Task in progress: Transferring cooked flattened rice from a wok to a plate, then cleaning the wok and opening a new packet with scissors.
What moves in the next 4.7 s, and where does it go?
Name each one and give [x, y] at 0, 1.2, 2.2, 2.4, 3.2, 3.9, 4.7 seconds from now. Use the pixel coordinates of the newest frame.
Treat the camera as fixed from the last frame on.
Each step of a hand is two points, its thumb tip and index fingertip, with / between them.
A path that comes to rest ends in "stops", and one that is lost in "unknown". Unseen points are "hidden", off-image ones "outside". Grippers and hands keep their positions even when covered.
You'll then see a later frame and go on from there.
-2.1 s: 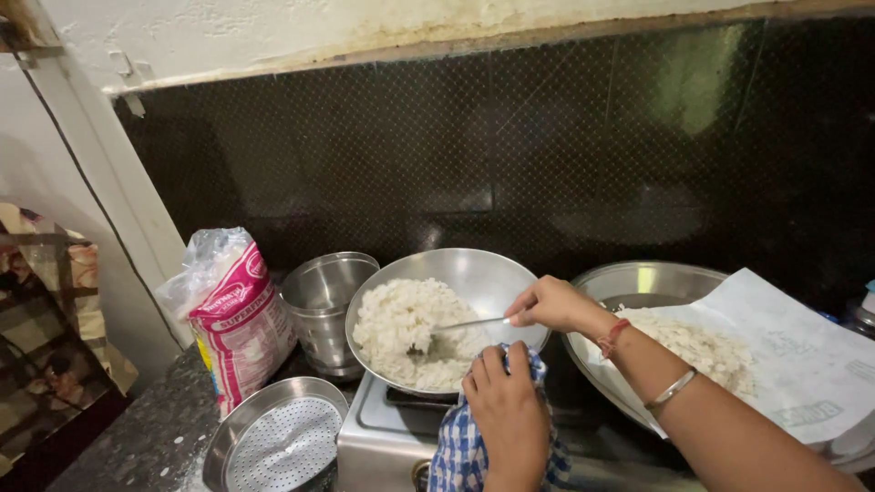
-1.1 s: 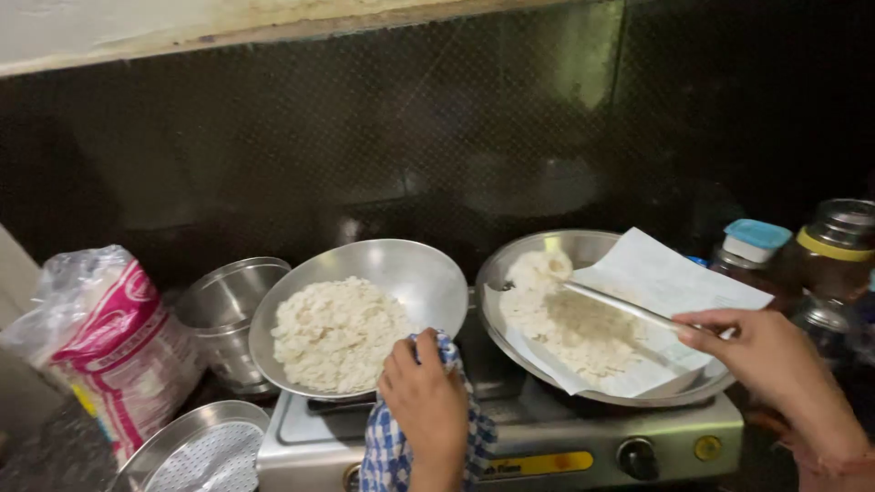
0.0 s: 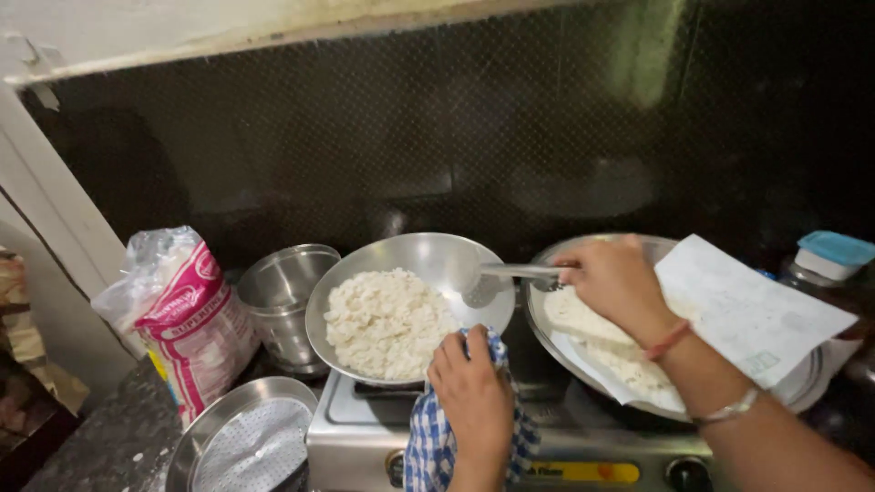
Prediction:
perforated steel skimmer spoon: [526, 272] [462, 292] [717, 339] [734, 336] [523, 267] [458, 307] [500, 287]
blue and white checkered cloth: [437, 426] [434, 419] [459, 419] [462, 417] [479, 431] [461, 429] [458, 428]
left hand: [493, 367]/[480, 330] [493, 369]/[479, 332] [493, 375]/[475, 336] [493, 372]/[476, 335] [478, 388]/[455, 353] [461, 405]/[439, 367] [456, 397]/[434, 363]
right hand: [561, 274]/[556, 263] [511, 299]/[517, 294] [765, 378]/[784, 375] [788, 382]/[806, 377] [576, 283]/[586, 274] [500, 292]/[498, 287] [566, 298]/[573, 292]

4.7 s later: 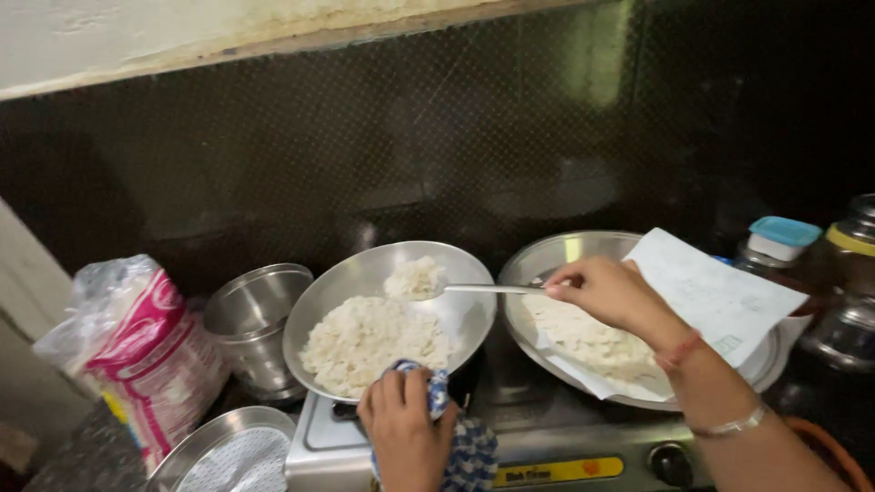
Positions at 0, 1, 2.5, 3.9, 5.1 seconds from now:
perforated steel skimmer spoon: [485, 288] [693, 294] [430, 316] [714, 311] [435, 270]
blue and white checkered cloth: [458, 435] [452, 438] [402, 439] [436, 428] [411, 416]
left hand: [453, 404]/[427, 372] [437, 400]/[411, 379] [381, 404]/[356, 376] [432, 384]/[405, 360] [415, 417]/[403, 374]
right hand: [551, 294]/[556, 288] [773, 327]/[789, 327] [468, 329]/[482, 317] [760, 374]/[788, 378] [474, 258]/[472, 254]

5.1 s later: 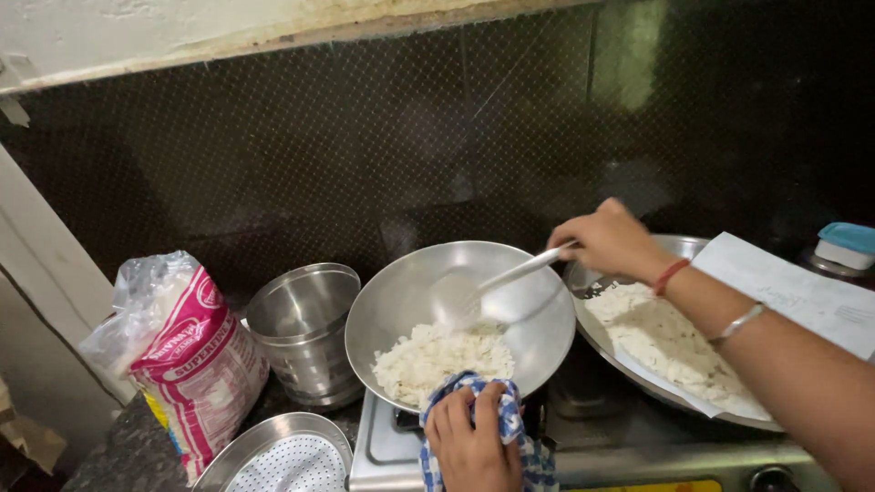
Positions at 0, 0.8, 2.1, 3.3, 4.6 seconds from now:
perforated steel skimmer spoon: [513, 273] [477, 319] [852, 340] [518, 356] [783, 357]
blue and white checkered cloth: [506, 430] [508, 434] [499, 416] [468, 460] [449, 427]
left hand: [507, 431]/[495, 385] [510, 430]/[493, 381] [511, 407]/[482, 387] [452, 455]/[466, 404] [463, 431]/[456, 411]
right hand: [558, 262]/[553, 258] [531, 322]/[526, 317] outside [566, 340]/[563, 338] [842, 411]/[859, 399]

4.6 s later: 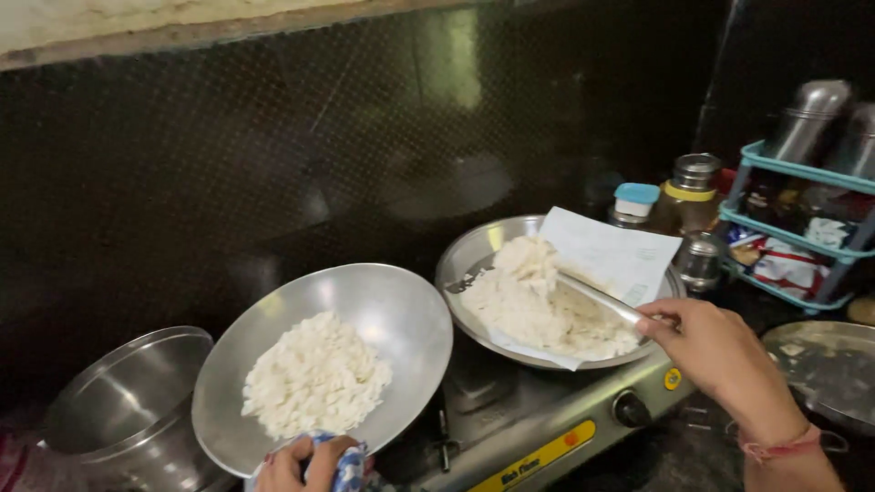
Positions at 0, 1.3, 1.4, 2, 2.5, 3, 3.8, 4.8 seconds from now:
perforated steel skimmer spoon: [595, 295] [359, 303] [342, 332] [366, 392] [348, 352] [541, 295] [562, 269] [317, 368]
blue and white checkered cloth: [342, 467] outside outside outside outside [351, 473] [358, 482] outside
left hand: [359, 464]/[346, 447] [362, 476]/[335, 446] [346, 476]/[335, 445] [343, 480]/[332, 443] [347, 479]/[338, 443] [353, 473]/[340, 447] [354, 482]/[341, 445] [342, 487]/[326, 453]
right hand: [637, 325]/[645, 311] [402, 294]/[399, 288] [386, 311]/[380, 302] [405, 371]/[405, 366] [401, 353]/[403, 342] [596, 324]/[599, 316] [616, 305]/[624, 295] [365, 370]/[363, 358]

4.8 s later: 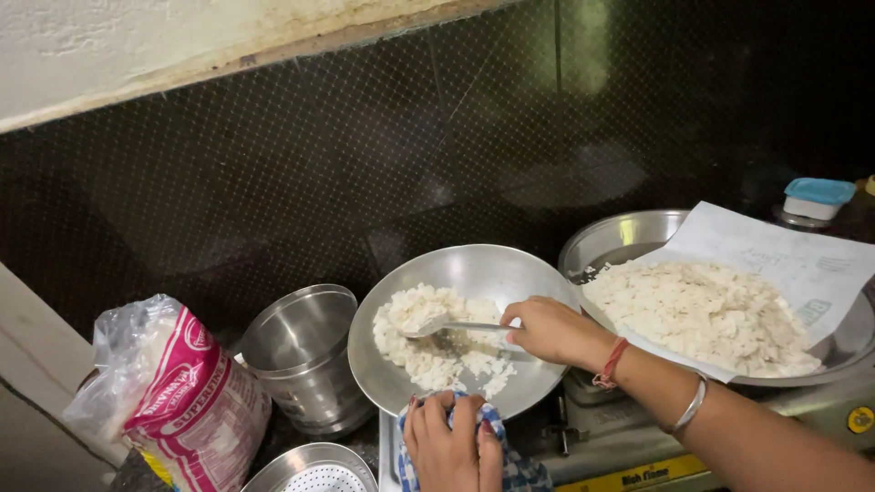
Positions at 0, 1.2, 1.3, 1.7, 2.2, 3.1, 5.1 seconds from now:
perforated steel skimmer spoon: [468, 327] [852, 293] [839, 286] [674, 269] [507, 306] [520, 365] [800, 299]
blue and white checkered cloth: [499, 451] [481, 409] [479, 406] [503, 452] [420, 454] [424, 448] [395, 438]
right hand: [512, 337]/[509, 325] outside outside [741, 313]/[747, 291] [555, 305]/[537, 292] [571, 373]/[562, 361] [865, 358]/[873, 332]

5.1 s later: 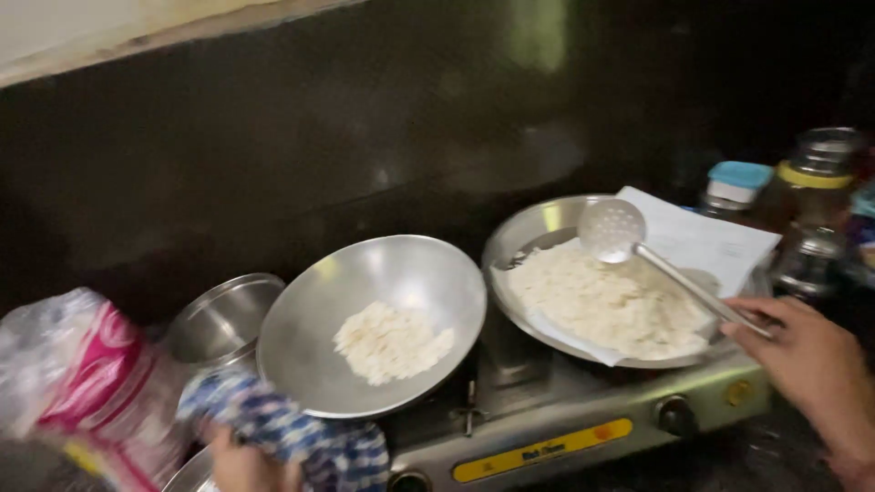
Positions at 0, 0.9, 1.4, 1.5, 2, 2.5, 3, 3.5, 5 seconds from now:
steel wok: [372, 325] [372, 325] [371, 337] [372, 334] [373, 315] [450, 276] [508, 232] [521, 218] [513, 224]
perforated steel skimmer spoon: [677, 277] [666, 273] [662, 289] [660, 286] [674, 283] [566, 215] [609, 235] [679, 223] [746, 248]
blue and white checkered cloth: [287, 424] [262, 406] [275, 423] [276, 418] [253, 364] [324, 268] [403, 196] [429, 180] [432, 179]
left hand: [245, 452]/[252, 428] [234, 351]/[223, 362] [275, 379]/[264, 413] [275, 381]/[263, 409] [238, 325]/[210, 338] [328, 202]/[303, 207] [436, 114]/[413, 115] [466, 98]/[448, 96] [468, 93]/[451, 87]
right hand: [723, 332]/[734, 307] [720, 333]/[718, 315] [715, 339]/[714, 317] [714, 344]/[715, 322] [735, 338]/[748, 315] [637, 238]/[620, 218] [692, 241]/[641, 235] [782, 238]/[719, 230] [858, 233]/[775, 242]

